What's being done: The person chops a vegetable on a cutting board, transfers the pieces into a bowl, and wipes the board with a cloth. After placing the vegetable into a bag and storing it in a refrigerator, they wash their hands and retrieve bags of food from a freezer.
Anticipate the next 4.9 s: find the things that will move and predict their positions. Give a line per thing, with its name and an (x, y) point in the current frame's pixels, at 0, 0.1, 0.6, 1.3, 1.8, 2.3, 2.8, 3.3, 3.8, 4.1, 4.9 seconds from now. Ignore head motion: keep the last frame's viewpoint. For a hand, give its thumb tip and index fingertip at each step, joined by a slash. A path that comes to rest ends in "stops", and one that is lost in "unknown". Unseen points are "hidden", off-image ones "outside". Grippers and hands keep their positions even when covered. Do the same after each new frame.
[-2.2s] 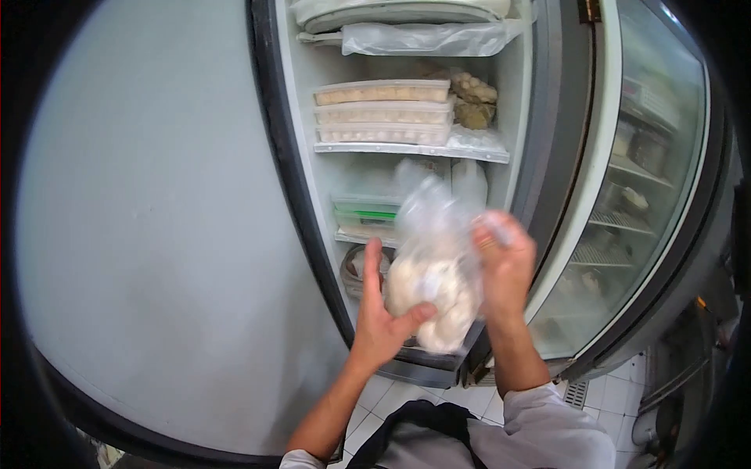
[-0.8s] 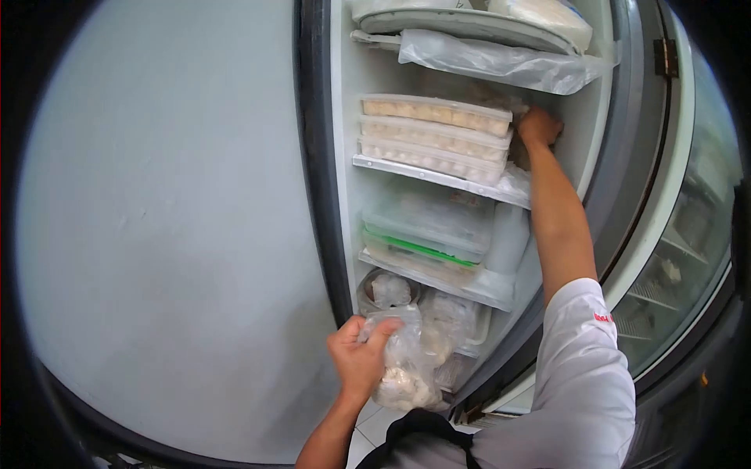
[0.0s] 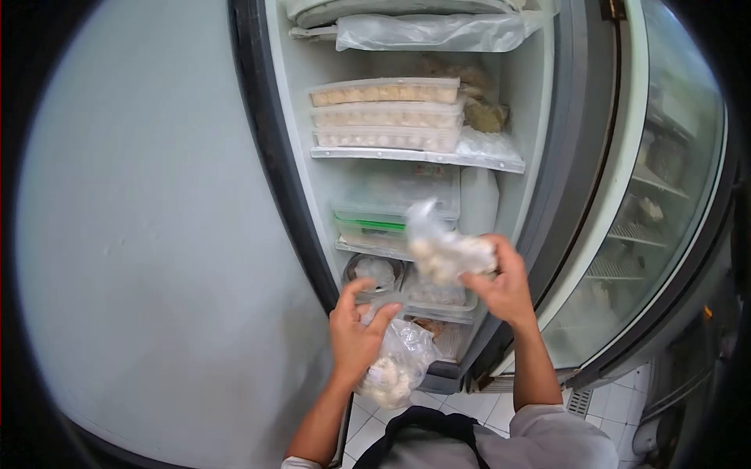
clear bag of large white buns: (393, 367) (393, 371) (379, 372) (374, 327) (378, 329) (375, 327) (380, 323) (379, 334) (386, 343) (404, 371) (562, 331)
small clear bag of white balls: (452, 252) (431, 283) (384, 301) (399, 255) (396, 253) (392, 258) (378, 259) (343, 294) (335, 338) (363, 388) (577, 363)
wide clear bag of white balls: hidden hidden hidden hidden hidden (485, 92) (428, 208) (347, 240) (219, 347) (224, 316) (349, 328)
grey freezer door: (158, 240) (158, 240) (158, 240) (158, 240) (158, 240) (158, 240) (158, 240) (158, 240) (249, 227) (234, 234) (300, 212)
left hand: (395, 304)/(375, 290) (406, 310)/(379, 265) (369, 309)/(360, 291) (357, 264)/(355, 257) (354, 264)/(350, 258) (356, 267)/(351, 261) (341, 286)/(336, 284) (327, 330)/(321, 332) (345, 368)/(342, 371) (387, 404)/(383, 406) (597, 351)/(597, 354)
right hand: (465, 273)/(474, 246) (448, 296)/(446, 268) (399, 312)/(391, 284) (468, 65)/(473, 61) (485, 52)/(491, 52) (516, 67)/(510, 67) (431, 158)/(430, 163) (322, 230)/(324, 234) (199, 328)/(195, 329) (200, 303)/(199, 304) (330, 338)/(329, 335)

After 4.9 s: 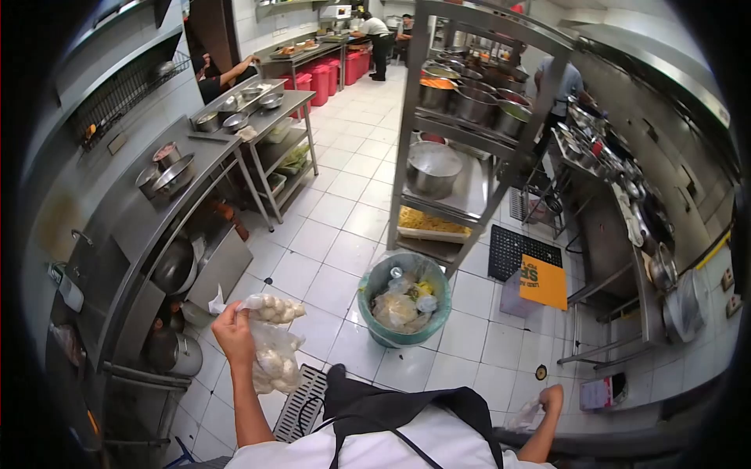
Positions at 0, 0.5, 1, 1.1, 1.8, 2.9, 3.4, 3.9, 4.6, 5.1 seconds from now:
clear bag of large white buns: (275, 366) (211, 302) (225, 225) (226, 213) (262, 128) (334, 65) (356, 52) (365, 48) (391, 41) (415, 39)
small clear bag of white balls: (273, 308) (232, 266) (239, 201) (240, 189) (274, 123) (340, 68) (362, 55) (366, 47) (394, 42) (421, 45)
wide clear bag of white balls: (527, 416) (384, 302) (370, 276) (365, 257) (346, 138) (383, 81) (403, 65) (427, 58) (440, 62) (452, 55)
clear bag of pale food pieces: hidden hidden hidden hidden hidden (341, 56) (363, 46) (371, 42) (397, 37) (421, 38)
left hand: (244, 304)/(245, 304) (194, 251)/(195, 247) (214, 180)/(214, 178) (215, 170)/(216, 169) (261, 101)/(262, 101) (335, 50)/(335, 51) (357, 40)/(358, 41) (365, 36)/(365, 37) (394, 31)/(394, 32) (419, 32)/(419, 32)
right hand: (542, 391)/(544, 395) (403, 303)/(405, 305) (370, 245)/(374, 248) (366, 233)/(370, 237) (352, 124)/(354, 126) (388, 72)/(388, 73) (409, 58)/(408, 59) (434, 51)/(434, 51) (449, 56)/(451, 58) (458, 50)/(460, 51)

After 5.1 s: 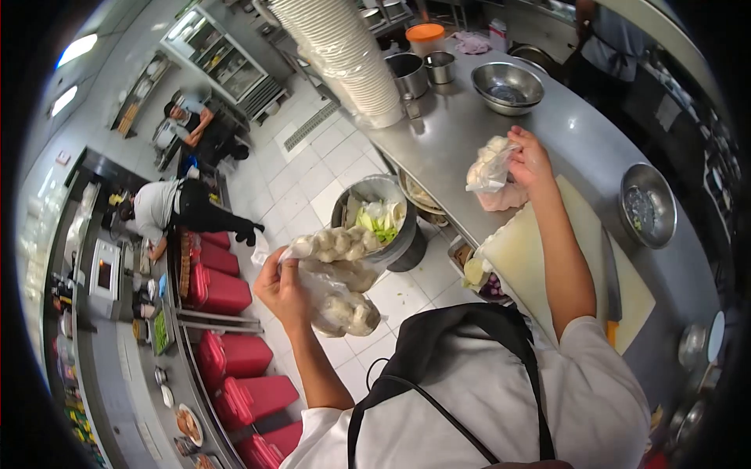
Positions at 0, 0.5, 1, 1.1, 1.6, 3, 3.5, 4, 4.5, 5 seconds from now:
clear bag of large white buns: (344, 312) (390, 185) (451, 153) (455, 151) (465, 136) stops
small clear bag of white balls: (338, 244) (440, 155) (490, 134) (489, 129) (496, 110) stops
wide clear bag of white balls: (490, 166) (512, 167) stops
clear bag of pale food pieces: (350, 276) (409, 166) (422, 157) (424, 156) (433, 151) (430, 167) (476, 180) (519, 210) (536, 264) (547, 255)
large knife with orange handle: (611, 287) (611, 287) (611, 287) (611, 287) (613, 294) (600, 296) (555, 291) (544, 287) (581, 272) (605, 308)
left hand: (290, 255)/(290, 248) (403, 122)/(404, 118) (487, 108)/(486, 100) (491, 109)/(490, 96) (443, 103)/(448, 102) (434, 148)/(432, 144) (488, 133)/(485, 144) (545, 176)/(539, 173) (566, 222)/(562, 218) (579, 227)/(575, 222)
right hand: (509, 134)/(513, 128) (553, 182)/(554, 175) (575, 322)/(585, 318) (583, 339)/(593, 335) (605, 349)/(622, 337) (582, 347)/(601, 327) (544, 353)/(561, 340) (538, 349)/(554, 333) (568, 311)/(584, 297) (577, 304)/(589, 292)

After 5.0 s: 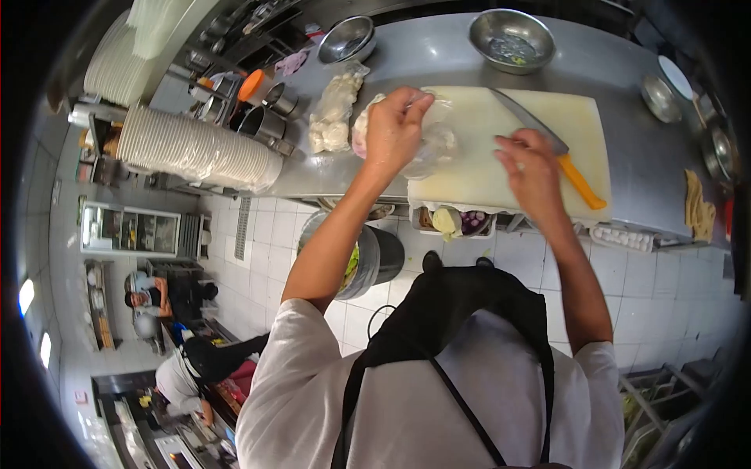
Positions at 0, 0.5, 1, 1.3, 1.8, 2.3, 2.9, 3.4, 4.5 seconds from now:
clear bag of pale food pieces: (429, 147) (394, 182) (389, 184) (409, 176) (427, 167) (472, 152) (469, 120) (470, 132) (437, 139)
left hand: (429, 101)/(425, 102) (385, 124)/(386, 127) (372, 103)/(370, 109) (387, 87)/(386, 97) (414, 68)/(410, 74) (450, 159)/(435, 129) (430, 105)/(432, 105) (438, 156)/(413, 120) (383, 119)/(394, 113)
right hand: (503, 157)/(502, 139) (399, 165)/(398, 154) (388, 167)/(393, 163) (407, 175)/(412, 172) (444, 170)/(450, 172) (499, 179)/(516, 161) (483, 142)/(484, 144) (430, 145)/(431, 136) (443, 169)/(444, 136)

